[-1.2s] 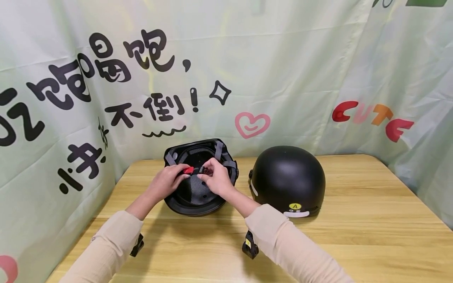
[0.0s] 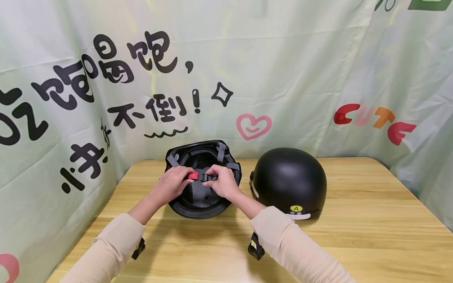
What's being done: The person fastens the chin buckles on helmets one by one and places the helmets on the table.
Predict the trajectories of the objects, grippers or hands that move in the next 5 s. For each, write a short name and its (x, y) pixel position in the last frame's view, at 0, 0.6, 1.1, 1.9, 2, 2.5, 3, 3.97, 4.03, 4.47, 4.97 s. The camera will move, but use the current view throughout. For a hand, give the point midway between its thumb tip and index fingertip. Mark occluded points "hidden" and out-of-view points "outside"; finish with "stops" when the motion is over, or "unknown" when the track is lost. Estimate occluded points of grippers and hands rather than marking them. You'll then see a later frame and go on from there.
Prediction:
left hand: (196, 177) (199, 178) (201, 180) (203, 182) (203, 182) (202, 178) (201, 175) (181, 146) stops
right hand: (207, 180) (209, 181) (210, 181) (208, 182) (208, 182) (208, 179) (212, 170) (232, 140) (234, 140) (234, 144) (231, 146)

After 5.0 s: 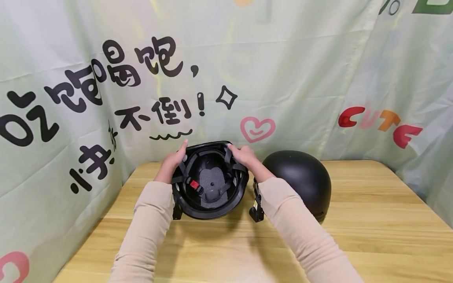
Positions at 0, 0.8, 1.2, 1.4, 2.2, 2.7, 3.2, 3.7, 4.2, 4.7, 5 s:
black helmet: (210, 180) (209, 190) (211, 188) (211, 186) (213, 174) (216, 166) (215, 160) (212, 159) stops
right hand: (235, 148) (241, 153) (242, 154) (242, 153) (243, 146) (249, 148) (247, 151) (245, 147) (245, 152) (245, 158) (245, 161)

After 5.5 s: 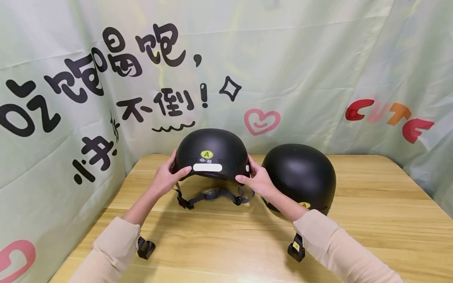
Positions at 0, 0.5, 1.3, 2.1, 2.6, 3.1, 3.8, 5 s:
black helmet: (211, 156) (212, 170) (214, 182) (212, 188) (211, 187) (210, 183) (208, 179) (207, 178)
left hand: (185, 158) (187, 173) (189, 190) (189, 198) (189, 195) (188, 192) (186, 187) (186, 186)
right hand: (244, 163) (244, 178) (244, 191) (241, 195) (240, 194) (238, 192) (234, 186) (233, 185)

